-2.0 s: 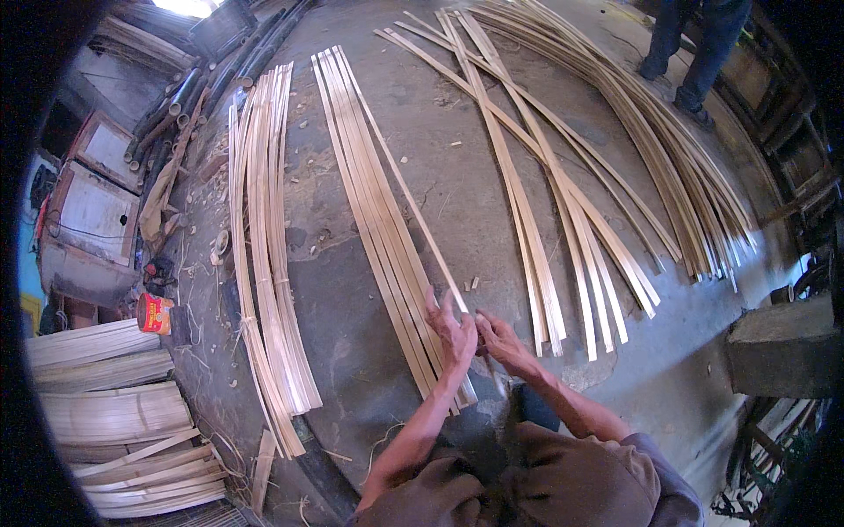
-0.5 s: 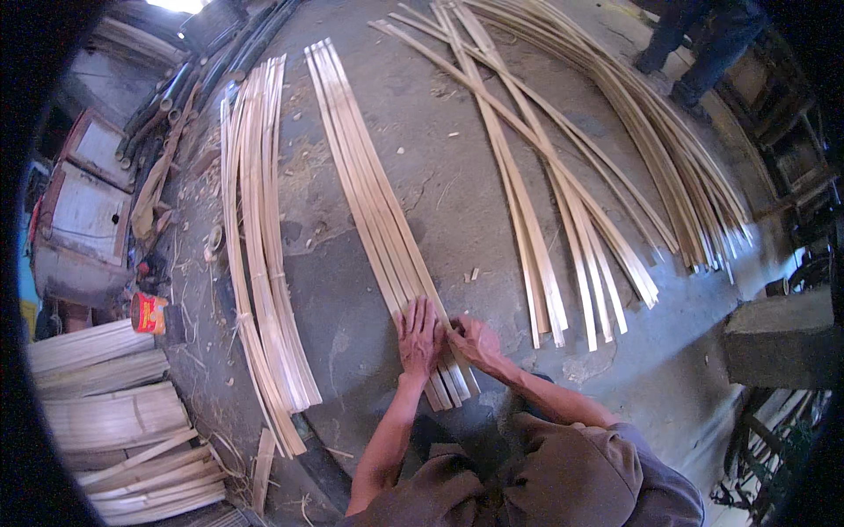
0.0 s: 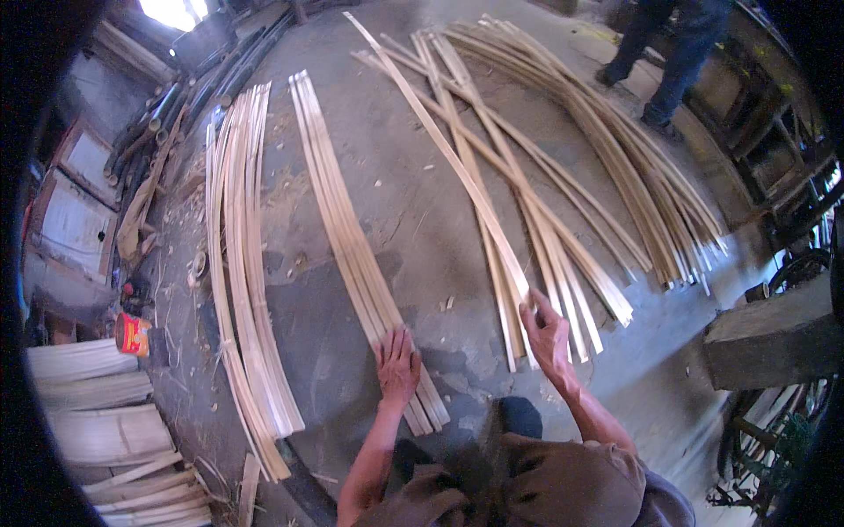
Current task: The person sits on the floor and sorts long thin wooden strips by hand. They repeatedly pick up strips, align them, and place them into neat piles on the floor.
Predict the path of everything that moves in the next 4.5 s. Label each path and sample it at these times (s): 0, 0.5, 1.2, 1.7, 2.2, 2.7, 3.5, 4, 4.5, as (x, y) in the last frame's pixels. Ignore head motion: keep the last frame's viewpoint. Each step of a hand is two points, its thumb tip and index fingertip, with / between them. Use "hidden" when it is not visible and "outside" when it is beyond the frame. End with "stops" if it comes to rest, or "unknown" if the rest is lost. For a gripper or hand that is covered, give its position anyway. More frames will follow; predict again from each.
long bamboo strip: (455, 163) (509, 155) (510, 159) hidden hidden hidden hidden hidden hidden
long bamboo strip: (348, 221) (348, 221) (348, 221) (368, 199) (507, 128) (518, 129) (526, 148) stops
long bamboo strip: (340, 224) (340, 224) (340, 224) (340, 224) (340, 224) (340, 224) (340, 224) (340, 224) (381, 208)
left hand: (415, 356)/(404, 333) (415, 355)/(405, 332) (409, 352)/(394, 334) (406, 352)/(395, 334) (401, 356)/(390, 336) (400, 358)/(389, 337) (389, 361)/(374, 338) (389, 353)/(378, 334) (392, 354)/(381, 333)
right hand: (524, 310)/(532, 294) (556, 295)/(562, 283) (436, 357)/(438, 349) (442, 346)/(444, 347) (579, 261)/(582, 250) (598, 239)/(599, 227) (521, 286)/(518, 279) (399, 362)/(406, 356) (435, 338)/(436, 337)

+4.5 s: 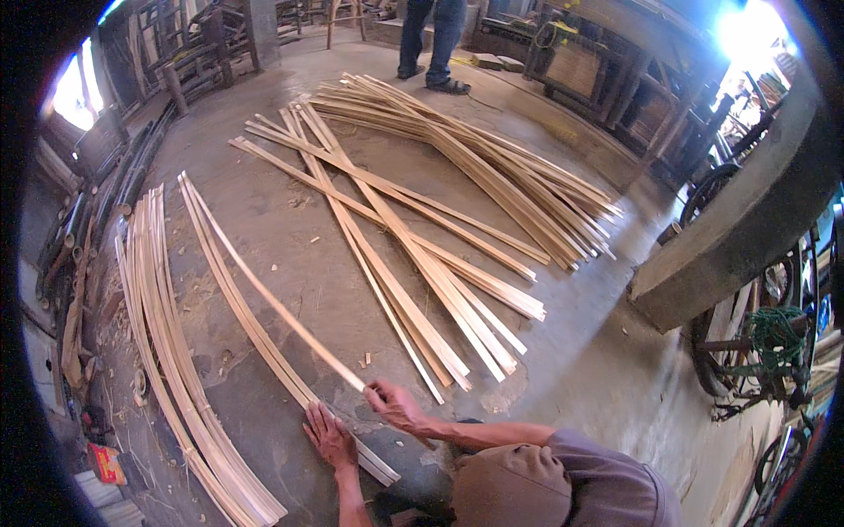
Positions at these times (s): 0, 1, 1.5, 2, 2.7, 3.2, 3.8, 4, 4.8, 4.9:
long bamboo strip: (265, 294) (350, 240) (352, 244) hidden hidden hidden hidden hidden hidden hidden
long bamboo strip: (244, 314) (244, 314) (244, 314) (244, 314) (260, 311) (330, 237) (364, 212) stops
long bamboo strip: (237, 318) (237, 318) (237, 318) (237, 318) (237, 318) (237, 318) (237, 318) (237, 318) (249, 310) (254, 312)
left hand: (334, 422)/(317, 407) (336, 423)/(319, 408) (336, 423)/(319, 408) (333, 420)/(315, 408) (333, 421)/(319, 408) (332, 425)/(316, 410) (339, 424)/(321, 409) (339, 426)/(316, 413) (342, 415)/(322, 406) (352, 410)/(332, 401)
right hand: (363, 395)/(364, 393) (406, 337)/(405, 322) (410, 345)/(411, 336) (364, 427)/(360, 416) (361, 421)/(358, 414) (427, 328)/(425, 311) (478, 285)/(474, 272) (486, 274)/(482, 260) (409, 392)/(403, 379) (386, 422)/(378, 411)

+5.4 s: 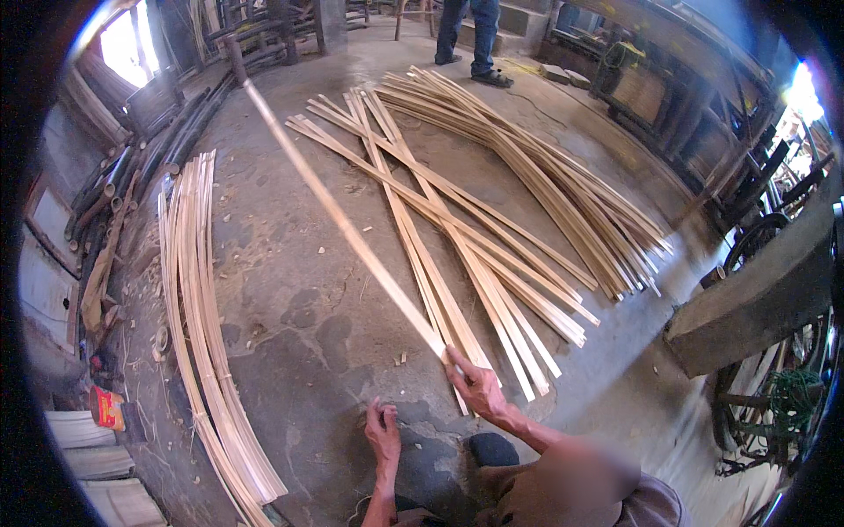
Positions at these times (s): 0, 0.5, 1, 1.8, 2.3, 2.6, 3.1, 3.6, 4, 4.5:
long bamboo strip: (343, 221) (420, 214) (426, 214) hidden hidden hidden hidden hidden hidden hidden
bundle of bamboo strips: (193, 314) (193, 314) (193, 314) (193, 314) (193, 314) (196, 323) (198, 307) (187, 296) (191, 281) (273, 278)
left hand: (387, 409)/(379, 398) (388, 411)/(384, 400) (389, 413)/(385, 402) (349, 430)/(343, 419) (238, 467)/(215, 465) (247, 420)/(225, 413) (225, 403)/(211, 401) (280, 450)/(252, 444) (298, 440)/(278, 430) (352, 385)/(345, 381)
right hand: (451, 372)/(451, 345) (483, 341)/(487, 320) (494, 340)/(498, 322) (536, 330)/(534, 314) (504, 330)/(502, 314) (475, 349)/(467, 334) (431, 414)/(429, 400) (554, 266)/(547, 256) (529, 197)/(522, 193) (377, 448)/(375, 419)

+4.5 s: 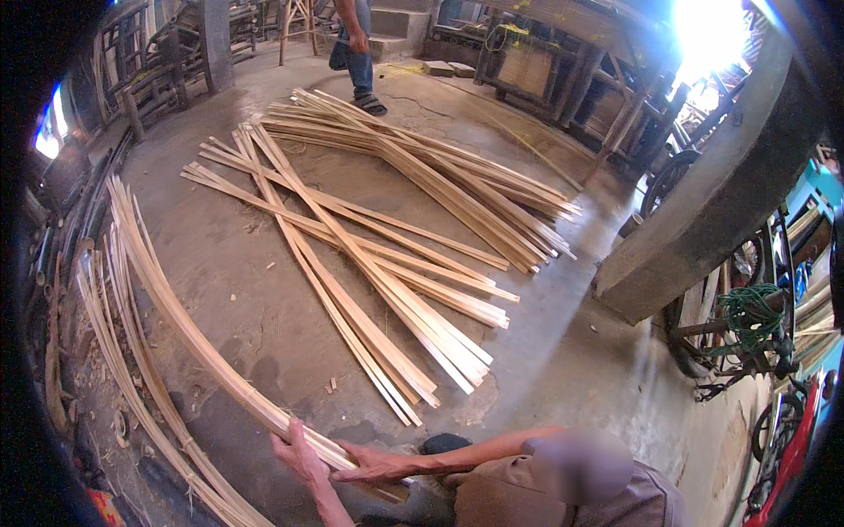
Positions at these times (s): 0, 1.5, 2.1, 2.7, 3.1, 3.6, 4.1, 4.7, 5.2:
bundle of bamboo strips: (193, 336) (199, 383) (201, 376) (205, 374) (205, 373) (205, 373) (200, 372) (205, 371) (211, 390)
left hand: (292, 422)/(287, 420) (263, 458)/(274, 443) (312, 502)/(302, 495) (320, 499)/(295, 497) (318, 500)/(292, 497) (309, 496)/(293, 497) (309, 497)/(298, 501) (309, 494)/(286, 497) (315, 492)/(289, 499)
right hand: (335, 477)/(327, 450) (354, 454)/(350, 448) (355, 458)/(352, 451) (358, 464)/(354, 460) (359, 466)/(357, 462) (360, 466)/(356, 460) (359, 468)/(355, 463) (360, 467)/(357, 462) (348, 463)/(346, 459)

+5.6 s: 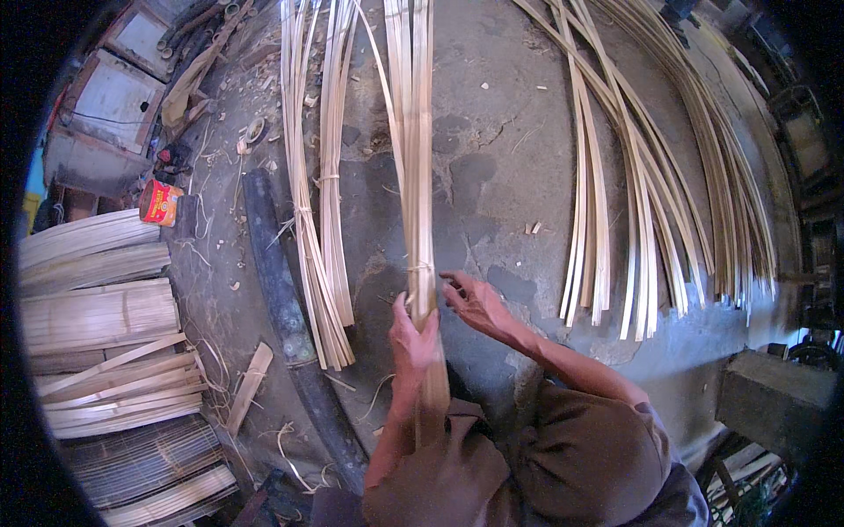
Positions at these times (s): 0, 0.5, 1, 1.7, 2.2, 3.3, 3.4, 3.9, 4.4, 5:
left hand: (437, 311)/(409, 295) (431, 341)/(412, 333) (431, 344)/(415, 338) (432, 337)/(424, 343) (420, 337)/(424, 335) (421, 336)/(408, 348) (420, 338)/(409, 350) (433, 352)/(426, 339) (438, 353)/(438, 350) (436, 340)/(424, 331)
right hand: (451, 289)/(449, 278) (449, 290)/(441, 274) (431, 298)/(415, 292) (445, 271)/(437, 260) (457, 289)/(424, 276) (441, 272)/(448, 286) (439, 272)/(447, 288) (436, 253)/(446, 251) (449, 253)/(457, 253) (447, 265)/(447, 264)

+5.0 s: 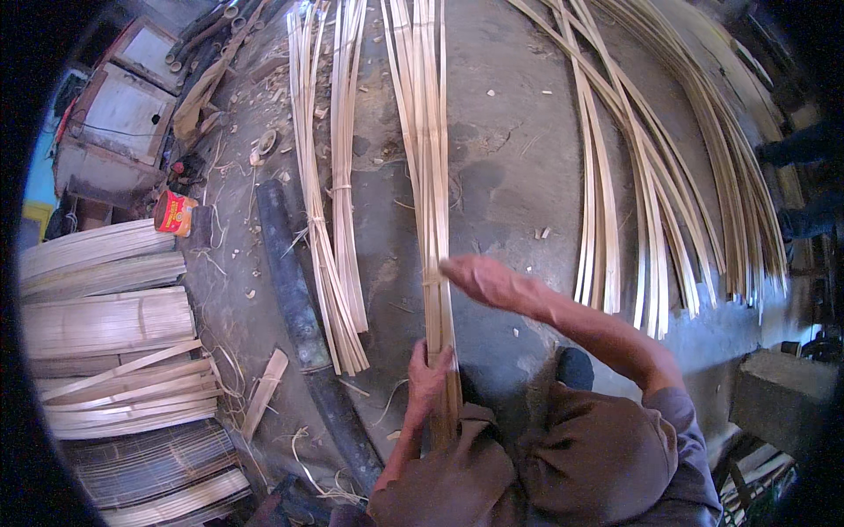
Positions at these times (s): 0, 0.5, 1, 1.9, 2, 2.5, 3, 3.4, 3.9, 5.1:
bundle of bamboo strips: (430, 178) (431, 184) (429, 179) (424, 162) (415, 157) (472, 96) (508, 126) (516, 126) (537, 145) (536, 138)
thin bamboo tie: (435, 277) (408, 290) (231, 358) hidden hidden hidden hidden hidden hidden hidden
long bamboo strip: hidden hidden hidden hidden hidden hidden hidden hidden (519, 153) (447, 143)
left hand: (448, 346)/(436, 337) (409, 275)/(426, 275) (246, 338)/(238, 332) (461, 396)/(432, 383) (462, 382)/(432, 373) (516, 276)/(524, 275) (533, 264)/(547, 276) (516, 175)/(532, 181) (544, 255)/(546, 259) (476, 268)/(481, 274)
right hand: (457, 271)/(457, 270) (455, 311)/(461, 282) (427, 349)/(430, 346) (419, 346)/(424, 341) (415, 332)/(419, 327) (472, 205)/(475, 211) (542, 289)/(568, 261) (547, 295)/(553, 281) (571, 286)/(582, 275) (531, 295)/(538, 270)

